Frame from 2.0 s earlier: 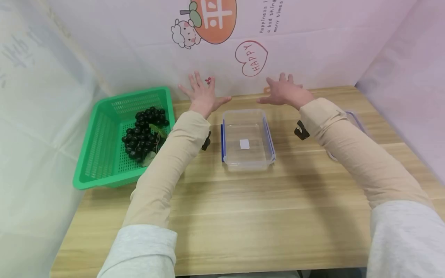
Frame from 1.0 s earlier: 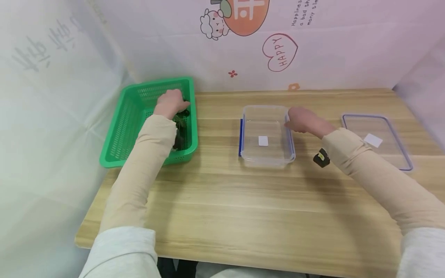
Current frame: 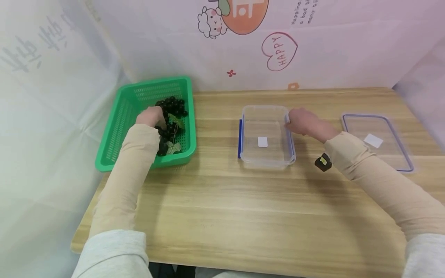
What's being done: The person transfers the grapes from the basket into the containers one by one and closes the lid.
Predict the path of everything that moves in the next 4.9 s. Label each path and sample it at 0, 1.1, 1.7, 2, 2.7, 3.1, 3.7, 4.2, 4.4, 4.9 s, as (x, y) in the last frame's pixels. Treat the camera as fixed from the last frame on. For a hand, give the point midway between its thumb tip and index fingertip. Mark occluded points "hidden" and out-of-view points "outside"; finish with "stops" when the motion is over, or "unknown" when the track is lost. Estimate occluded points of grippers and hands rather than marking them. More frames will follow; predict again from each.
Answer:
dark grape bunch with green leaves: (165, 133) (157, 130) (163, 126) (166, 126) (175, 122) (178, 121) (189, 119) (204, 118) (211, 114) (238, 116)
left hand: (166, 125) (160, 113) (161, 106) (161, 105) (166, 97) (171, 96) (177, 94) (184, 91) (188, 90) (200, 90)

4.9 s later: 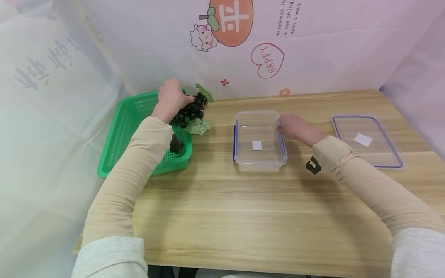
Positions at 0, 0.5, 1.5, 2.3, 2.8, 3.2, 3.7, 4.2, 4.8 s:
dark grape bunch with green leaves: (188, 110) (194, 111) (208, 114) (217, 116) (224, 117) (228, 117) (234, 119) (241, 122) (249, 124)
left hand: (192, 98) (199, 99) (213, 102) (222, 104) (229, 106) (233, 106) (239, 106) (244, 108) (254, 113)

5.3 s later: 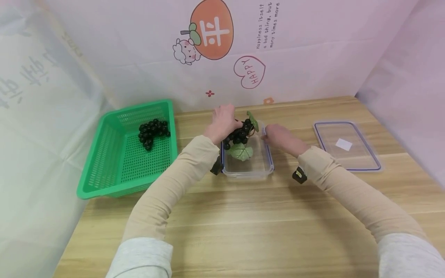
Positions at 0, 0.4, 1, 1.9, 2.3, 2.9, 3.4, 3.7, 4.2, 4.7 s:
dark grape bunch with green leaves: (238, 134) (241, 137) stops
left hand: (241, 123) (245, 125) (254, 128) (256, 130) (256, 132) (254, 134) (253, 133) (253, 134) (243, 124) (187, 113)

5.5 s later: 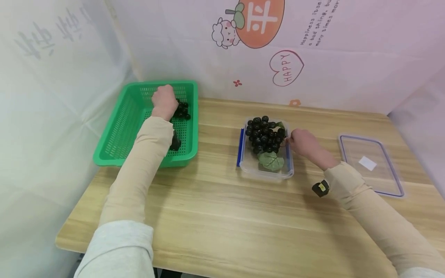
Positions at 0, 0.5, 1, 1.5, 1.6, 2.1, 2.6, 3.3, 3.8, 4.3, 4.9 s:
dark grape bunch without leaves: (180, 110) (180, 110) (180, 110) (179, 107) (179, 106) (179, 107) (175, 107) (169, 106) (169, 105) (169, 106) (172, 104)
left hand: (177, 100) (175, 101) (171, 102) (171, 106) (171, 106) (170, 106) (166, 104) (162, 103) (163, 101) (165, 102) (165, 96)

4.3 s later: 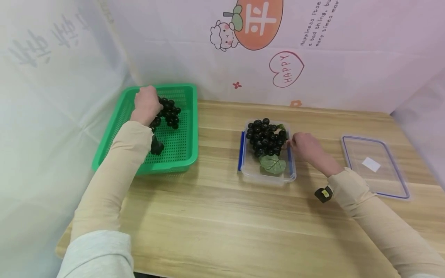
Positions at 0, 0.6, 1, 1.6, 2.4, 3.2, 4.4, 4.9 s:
dark grape bunch without leaves: (166, 112) (169, 110) (172, 109) (178, 103) (192, 101) (207, 104) (237, 115) (247, 122)
left hand: (163, 106) (164, 101) (164, 100) (169, 93) (187, 91) (203, 94) (236, 106) (246, 112)

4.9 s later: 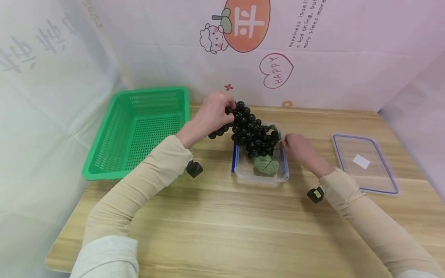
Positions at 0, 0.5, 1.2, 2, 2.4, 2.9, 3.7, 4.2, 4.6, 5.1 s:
dark grape bunch without leaves: (237, 123) (245, 130) (261, 148) (268, 158) (267, 160) stops
left hand: (237, 113) (247, 121) (265, 138) (271, 152) (269, 154) (264, 157) (255, 138) (243, 142) stops

